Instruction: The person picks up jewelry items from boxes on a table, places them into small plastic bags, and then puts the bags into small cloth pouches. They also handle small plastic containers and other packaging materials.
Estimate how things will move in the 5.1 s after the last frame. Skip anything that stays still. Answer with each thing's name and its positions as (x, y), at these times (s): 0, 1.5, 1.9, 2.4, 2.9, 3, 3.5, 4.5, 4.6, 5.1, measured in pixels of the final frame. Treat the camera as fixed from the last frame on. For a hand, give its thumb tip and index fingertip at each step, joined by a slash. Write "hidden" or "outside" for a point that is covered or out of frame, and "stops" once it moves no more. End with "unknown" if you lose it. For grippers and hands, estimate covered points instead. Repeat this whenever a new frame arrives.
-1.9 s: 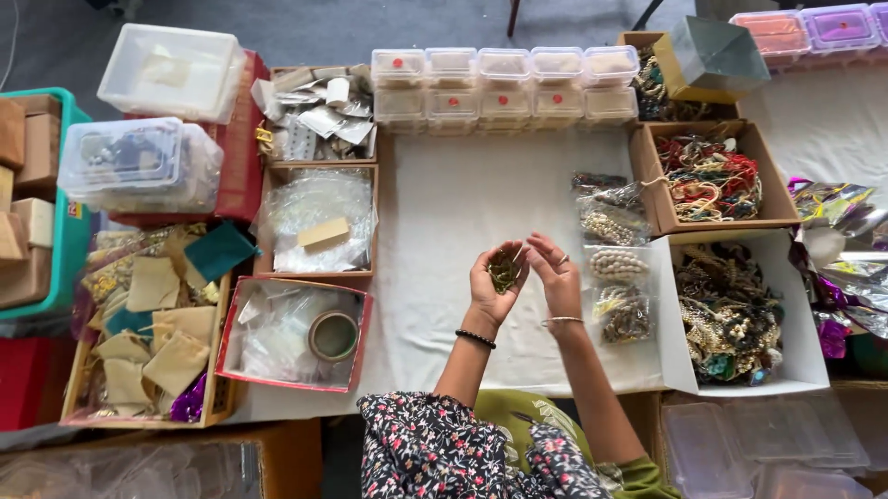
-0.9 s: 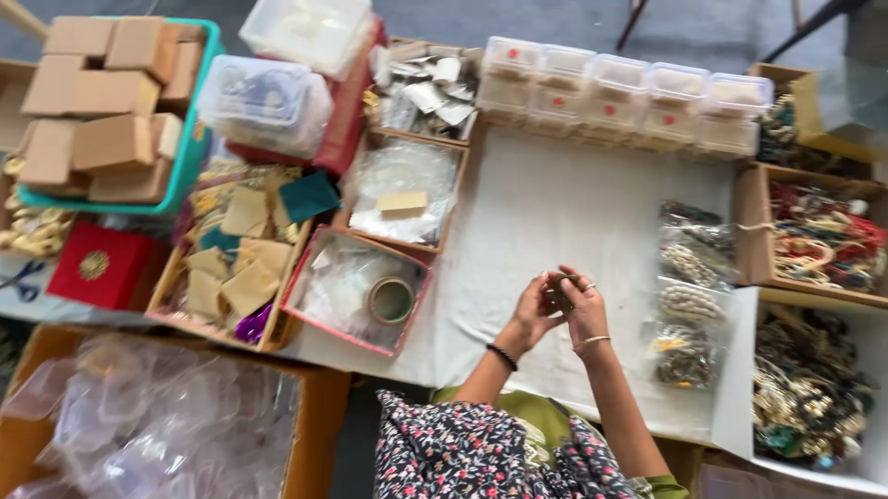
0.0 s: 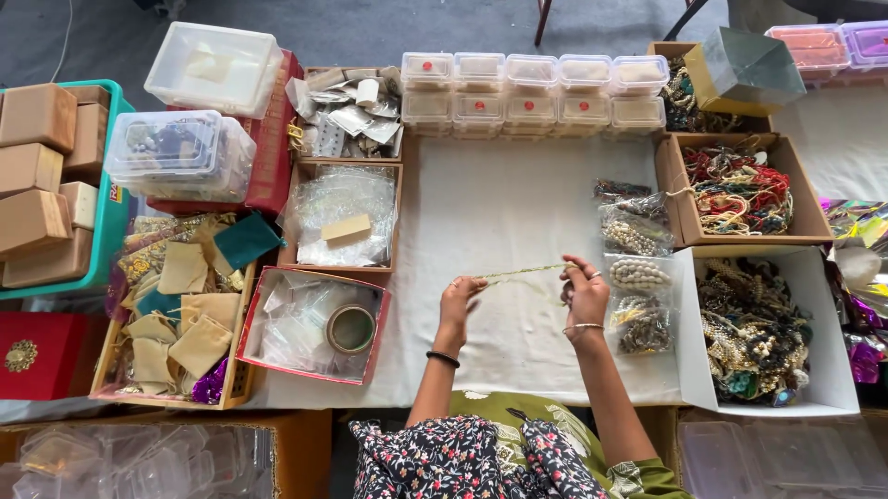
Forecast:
green beaded necklace: (527, 272) (521, 302) (510, 298) (517, 303) (519, 314) (519, 316) (533, 316) (536, 320) (537, 322) hidden
small clear plastic bag: hidden hidden hidden hidden hidden hidden hidden (289, 300) (283, 302) (427, 289)
left hand: (474, 279)/(476, 282) (509, 297)/(520, 302) (497, 284)/(519, 294) (506, 284)/(523, 306) (532, 317)/(529, 313) (490, 302)/(496, 294) (317, 302)/(301, 295) (309, 304)/(302, 299) (301, 298)/(293, 294) (440, 279)/(430, 281)
right hand: (565, 267)/(560, 256) (537, 291)/(534, 286) (534, 289)/(530, 278) (527, 297)/(509, 287) (517, 299)/(500, 290) (519, 299)/(505, 289) (532, 299)/(521, 288) (536, 302)/(526, 293) (536, 303)/(526, 294) (458, 295)/(461, 281)

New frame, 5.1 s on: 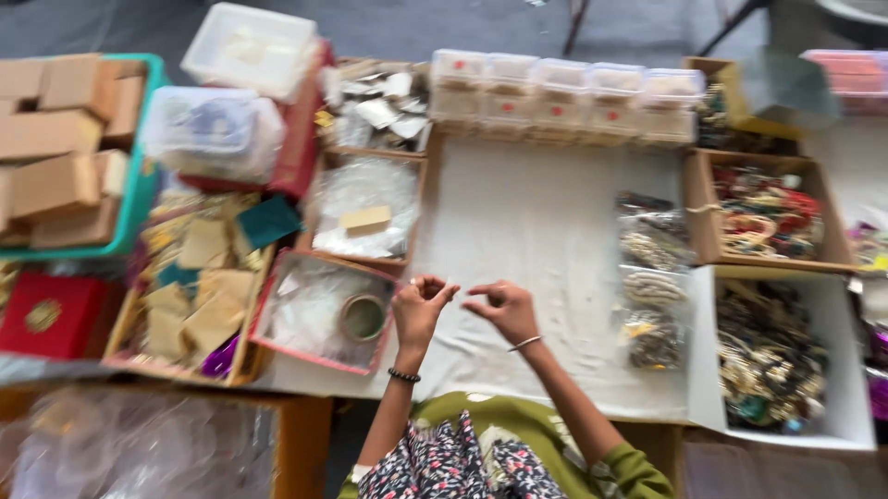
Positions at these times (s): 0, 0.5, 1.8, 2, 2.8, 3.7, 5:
small clear plastic bag: (441, 292) (473, 305) (503, 310) (507, 313) (499, 306) (502, 299) (496, 309)
left hand: (454, 284)/(444, 285) (476, 300)/(470, 299) (503, 338)/(504, 282) (509, 345)/(513, 295) (509, 331)/(502, 295) (516, 317)/(499, 287) (514, 317)/(499, 291)
right hand: (471, 301)/(475, 288) (479, 309)/(482, 305) (500, 311)/(518, 320) (503, 309)/(517, 319) (506, 307)/(511, 309) (517, 273)/(504, 264) (511, 278)/(498, 270)

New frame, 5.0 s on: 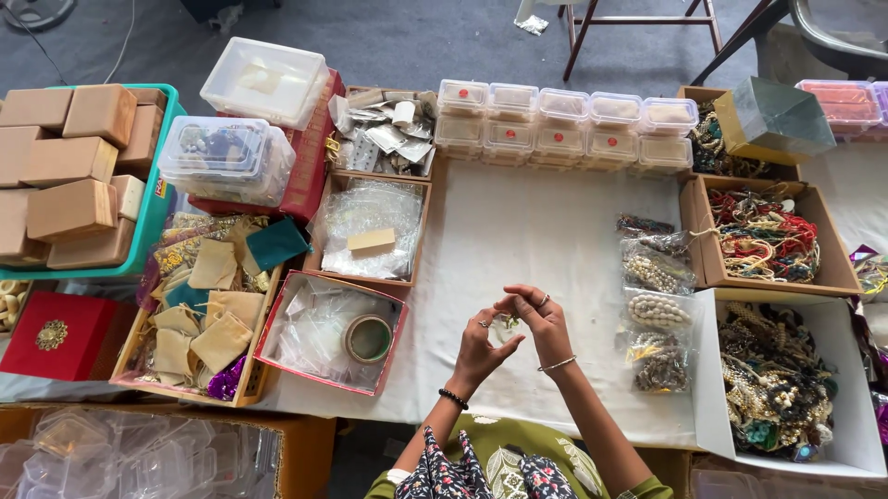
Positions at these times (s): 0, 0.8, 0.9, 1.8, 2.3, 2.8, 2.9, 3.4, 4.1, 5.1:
green beaded necklace: (508, 323) (499, 326) (497, 327) (514, 326) (615, 323) (546, 333) (548, 332) (539, 323) (535, 325) (552, 321)
small clear plastic bag: (504, 328) (499, 330) (497, 331) (514, 326) (616, 318) (544, 330) (544, 327) (537, 318) (530, 320) (551, 320)
left hand: (521, 337)/(506, 310) (516, 335)/(502, 306) (514, 335)/(502, 306) (525, 341)/(518, 308) (480, 310)/(502, 308) (540, 327)/(545, 323) (543, 326)/(547, 325) (530, 313)/(535, 308) (530, 319)/(527, 304) (445, 328)/(449, 316)
right hand: (519, 298)/(507, 290) (508, 321)/(499, 311) (510, 322)/(502, 312) (524, 335)/(515, 323) (587, 313)/(585, 307) (553, 323)/(556, 313) (554, 321)/(556, 308) (548, 319)/(545, 312) (542, 324)/(544, 315) (562, 323)/(561, 320)

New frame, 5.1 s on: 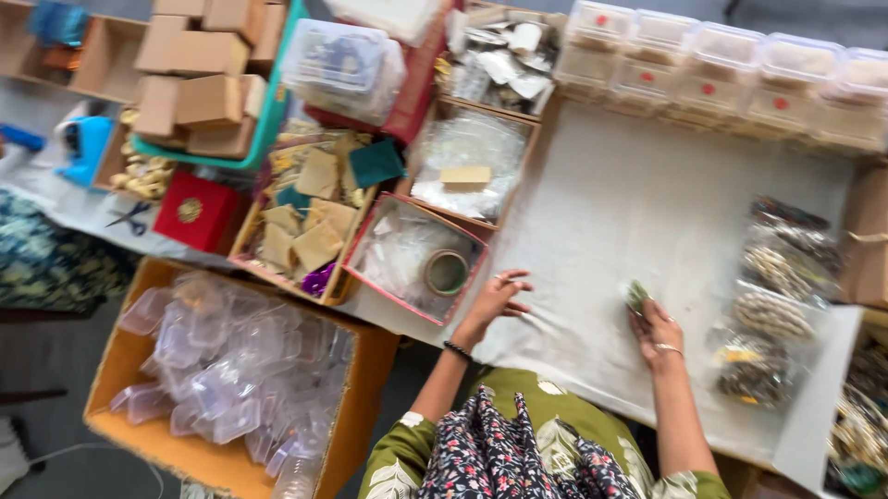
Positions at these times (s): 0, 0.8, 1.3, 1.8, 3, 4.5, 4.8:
green beaded necklace: (637, 297) (642, 304) (638, 301) (590, 265) hidden hidden hidden
small clear plastic bag: (635, 295) (642, 303) (638, 301) (589, 264) hidden hidden hidden
beige drawstring cloth pouch: (337, 222) (405, 180) (576, 239) (575, 240) (636, 286) (616, 275) (634, 235)
left hand: (516, 281)/(523, 270) (396, 177)/(393, 171) (578, 270)/(575, 239) (577, 252)/(575, 246) (613, 290)/(626, 254) (591, 253)/(594, 254) (609, 239)/(610, 206)
right hand: (649, 302)/(648, 297) (653, 309)/(652, 303) (651, 309)/(650, 303) (603, 264)/(603, 260) (643, 280)/(656, 255) (634, 265)/(639, 263) (644, 231)/(645, 225)

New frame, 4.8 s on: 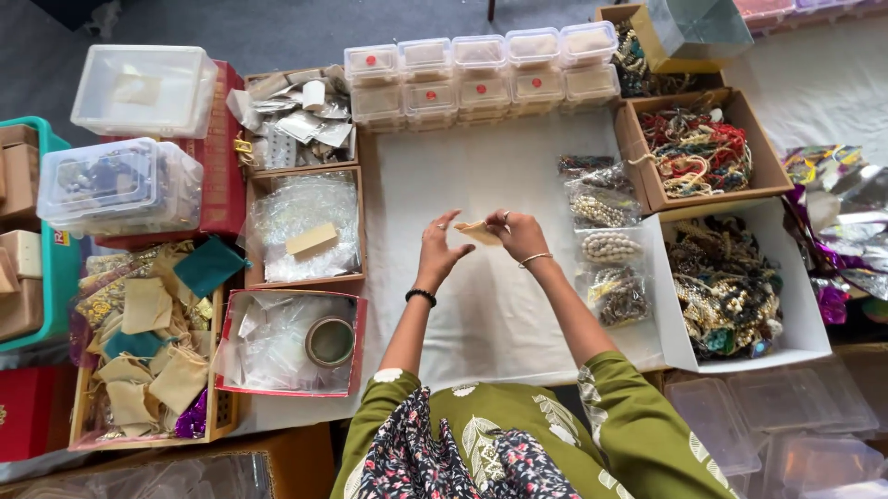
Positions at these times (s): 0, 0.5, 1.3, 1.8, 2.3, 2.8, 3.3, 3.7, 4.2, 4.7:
beige drawstring cloth pouch: (480, 233) (488, 243) (486, 241) (498, 248) (503, 261) stops
left hand: (467, 243)/(455, 216) (456, 266)/(456, 252) (493, 259)/(492, 255) (486, 273)/(490, 258) (495, 284)/(497, 269) (492, 264)/(492, 265) (491, 282)/(490, 286) (489, 281)/(492, 281) (486, 267)/(491, 264) (491, 266)/(489, 255)
right hand: (491, 225)/(489, 220) (523, 262)/(514, 257) (506, 267)/(490, 231) (506, 264)/(500, 256) (511, 273)/(505, 268) (511, 262)/(512, 256) (511, 276)/(504, 267) (502, 280)/(499, 272) (512, 274)/(506, 250) (510, 260)/(509, 245)

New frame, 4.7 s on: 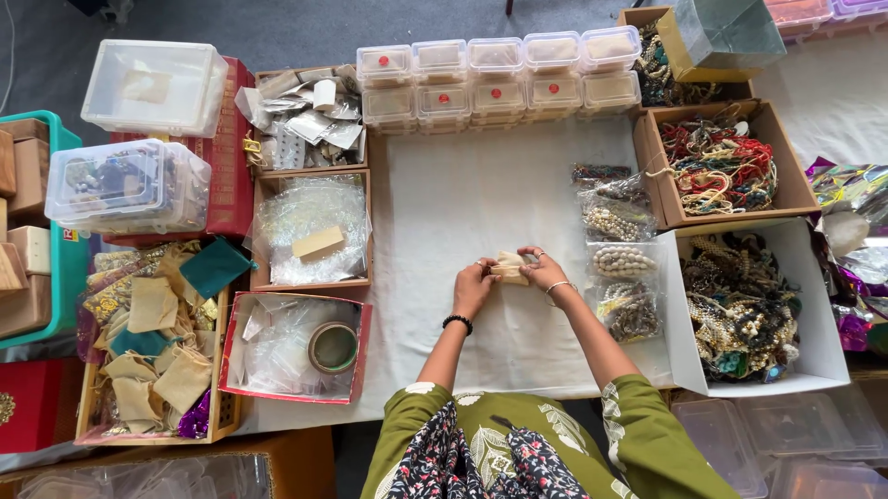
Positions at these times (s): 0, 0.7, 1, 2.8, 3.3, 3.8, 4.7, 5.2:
beige drawstring cloth pouch: (511, 268) (507, 267) (509, 281) (518, 287) (521, 286) (519, 289) (490, 297) (484, 296)
small clear lidded plastic container: hidden hidden hidden hidden hidden (160, 491) (483, 292) (484, 284)
right hand: (518, 269)/(517, 253) (516, 277)/(510, 269) (517, 290)/(508, 278) (521, 283)/(523, 276) (521, 282)/(524, 275) (518, 284)/(515, 277) (495, 284)/(510, 282) (489, 291)/(498, 273)

